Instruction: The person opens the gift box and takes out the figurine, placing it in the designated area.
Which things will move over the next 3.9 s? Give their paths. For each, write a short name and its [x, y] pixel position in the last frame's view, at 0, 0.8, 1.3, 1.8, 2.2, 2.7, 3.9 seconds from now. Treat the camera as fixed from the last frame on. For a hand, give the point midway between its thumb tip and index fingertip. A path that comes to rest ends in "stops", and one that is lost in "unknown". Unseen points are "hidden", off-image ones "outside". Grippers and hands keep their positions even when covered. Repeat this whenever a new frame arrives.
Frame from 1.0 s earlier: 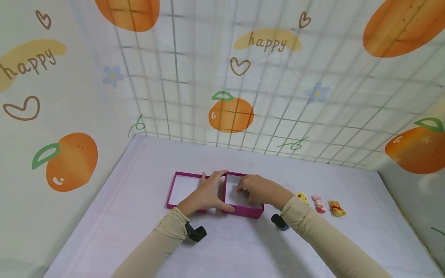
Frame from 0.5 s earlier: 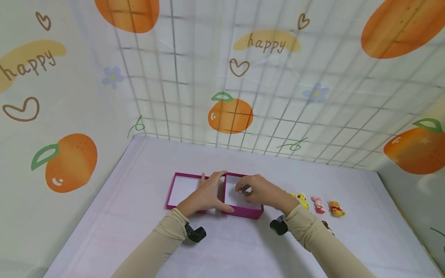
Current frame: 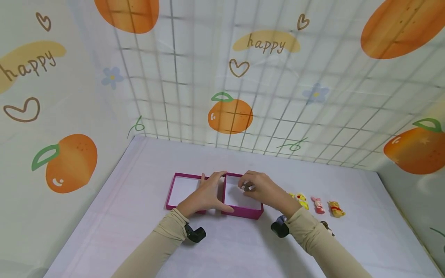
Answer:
small gray and white figurine: [246, 186] [251, 184] [259, 187] [274, 189] [292, 194] [313, 201] [339, 226]
right hand: [254, 189] [260, 184] [270, 188] [284, 190] [302, 193] [321, 199] [347, 222]

